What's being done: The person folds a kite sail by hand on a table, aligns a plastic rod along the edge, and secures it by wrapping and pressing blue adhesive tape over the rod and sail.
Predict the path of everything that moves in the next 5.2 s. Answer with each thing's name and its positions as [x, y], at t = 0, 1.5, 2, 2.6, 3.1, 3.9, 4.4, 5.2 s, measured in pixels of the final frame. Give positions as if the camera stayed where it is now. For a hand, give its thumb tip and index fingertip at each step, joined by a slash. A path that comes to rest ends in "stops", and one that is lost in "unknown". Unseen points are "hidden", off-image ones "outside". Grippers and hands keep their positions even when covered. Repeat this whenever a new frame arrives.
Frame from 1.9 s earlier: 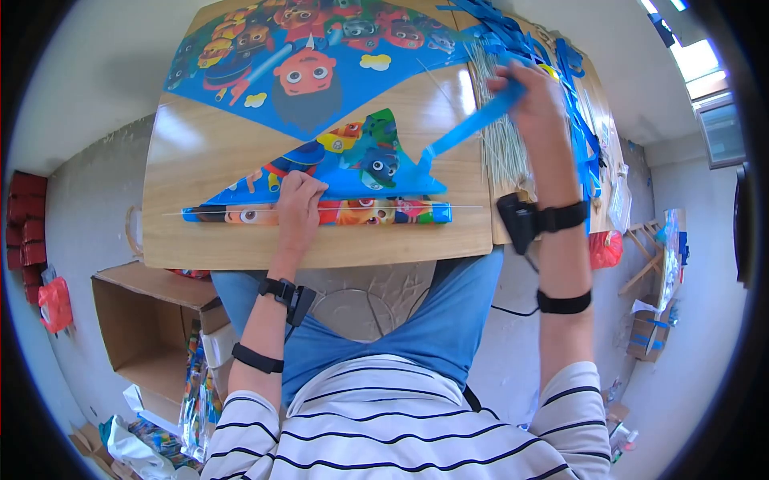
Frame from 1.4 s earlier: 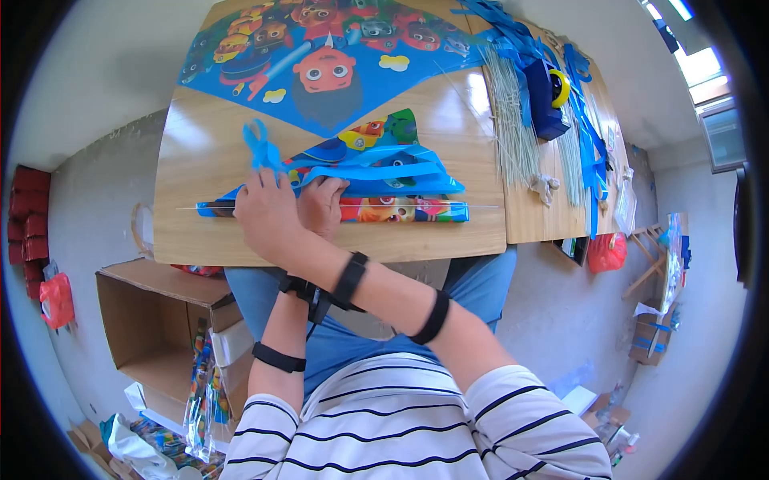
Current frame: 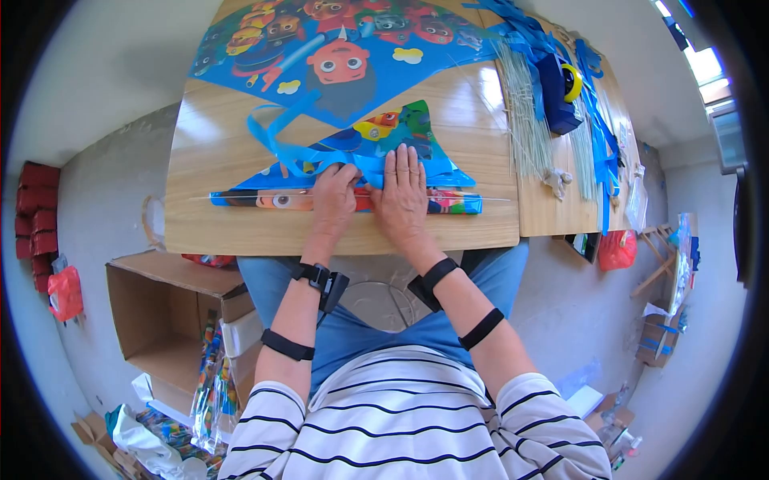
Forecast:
blue ribbon tail: [315, 157] [353, 167] [354, 166] [351, 169] [358, 168] [319, 175] [280, 182] [284, 202]
folded cartoon kite sail: [370, 162] [372, 160] [374, 158] [375, 159] [375, 160] [360, 162] [345, 169] hidden
left hand: [356, 177]/[357, 175] [341, 165]/[331, 162] [343, 166]/[335, 155] [338, 168]/[330, 161] [341, 170]/[337, 164] [272, 186]/[268, 186] [210, 198]/[210, 200] [220, 234]/[216, 225]

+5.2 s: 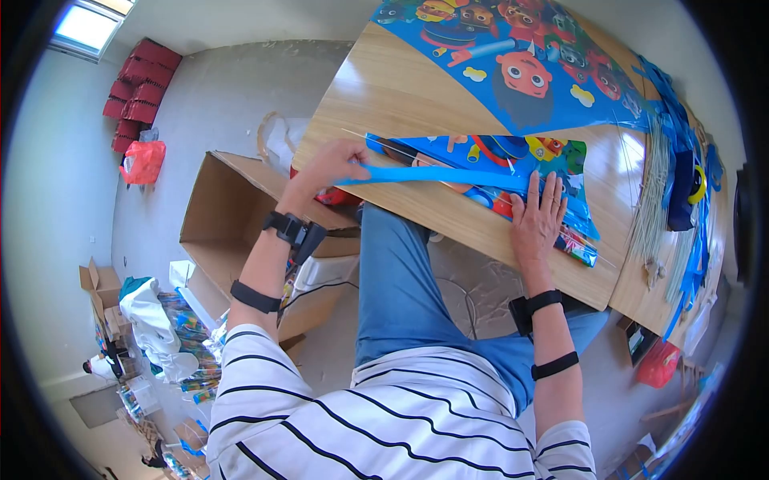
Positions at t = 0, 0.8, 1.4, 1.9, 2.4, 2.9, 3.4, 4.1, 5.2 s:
blue ribbon tail: [439, 175] [460, 165] [479, 170] [471, 165] [466, 164] [493, 174] [530, 186] [522, 187] [519, 188]
folded cartoon kite sail: hidden [514, 178] [520, 175] [518, 174] [515, 172] [519, 174] [534, 179] stops
left hand: [363, 175]/[361, 165] [359, 149]/[361, 139] [365, 138]/[362, 133] [369, 133]/[363, 127] [359, 132]/[349, 128] [464, 144]/[451, 145] [525, 174]/[509, 176] [502, 193]/[508, 173] [502, 195]/[513, 177]

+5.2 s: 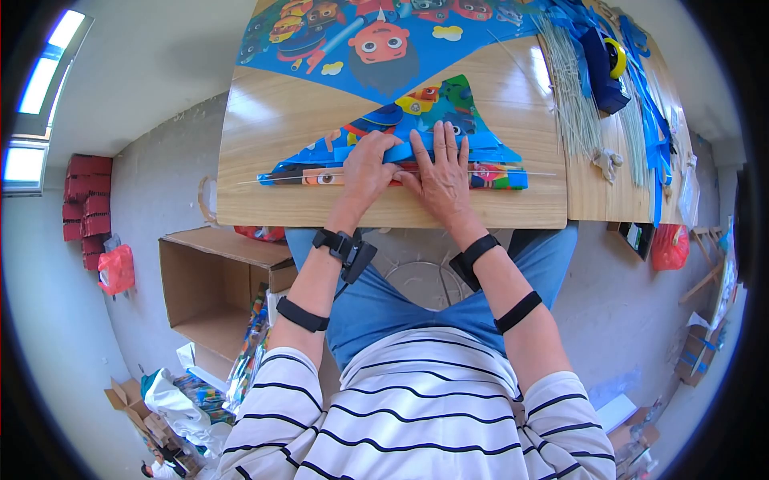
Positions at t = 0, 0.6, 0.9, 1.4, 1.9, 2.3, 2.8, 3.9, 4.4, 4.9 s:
blue ribbon tail: [406, 151] [407, 150] [408, 145] [416, 147] [409, 146] [409, 148] [389, 150] [429, 149] [401, 154] [442, 149]
crumpled white cloth: [606, 163] [606, 163] [606, 163] [606, 163] [606, 163] [606, 163] [606, 163] [606, 163] [606, 163] [627, 169]
left hand: [395, 166]/[396, 144] [396, 167]/[396, 144] [396, 167]/[397, 141] [399, 172]/[398, 143] [398, 171]/[398, 139] [398, 166]/[399, 142] [282, 162]/[283, 147] [477, 318]/[488, 310] [606, 184]/[604, 179] [625, 159]/[627, 157]
right hand: [398, 173]/[416, 130] [409, 160]/[420, 124] [414, 151]/[427, 123] [434, 161]/[436, 135] [407, 188]/[415, 148] unknown

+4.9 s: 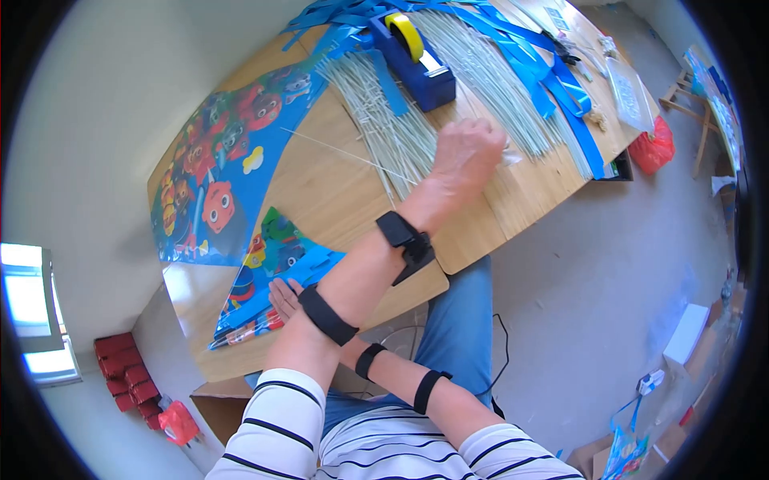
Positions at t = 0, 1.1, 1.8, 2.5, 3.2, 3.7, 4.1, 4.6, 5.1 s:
blue ribbon tail: [300, 274] [247, 308] [260, 301] [270, 292] [293, 276] [290, 278] [270, 296] [260, 302] [259, 304]
folded cartoon kite sail: [270, 274] [253, 286] [265, 288] [270, 281] [278, 272] [280, 275] [268, 283] [263, 293] [257, 297]
crumpled white cloth: [505, 154] [482, 164] stops
thin white plastic rod: [342, 152] [364, 110] hidden hidden hidden hidden hidden hidden hidden
left hand: [488, 151]/[488, 147] [370, 110]/[365, 103] [222, 315]/[219, 311] [234, 258]/[229, 251] [261, 232]/[257, 232] [248, 267]/[244, 260] [245, 332]/[239, 325] [254, 329]/[249, 316] [249, 330]/[242, 320]
right hand: [283, 320]/[273, 290] [281, 332]/[269, 307] [286, 328]/[267, 296] [284, 328]/[269, 295] [285, 329]/[274, 295] [285, 329]/[273, 295] [286, 328]/[270, 295] stops

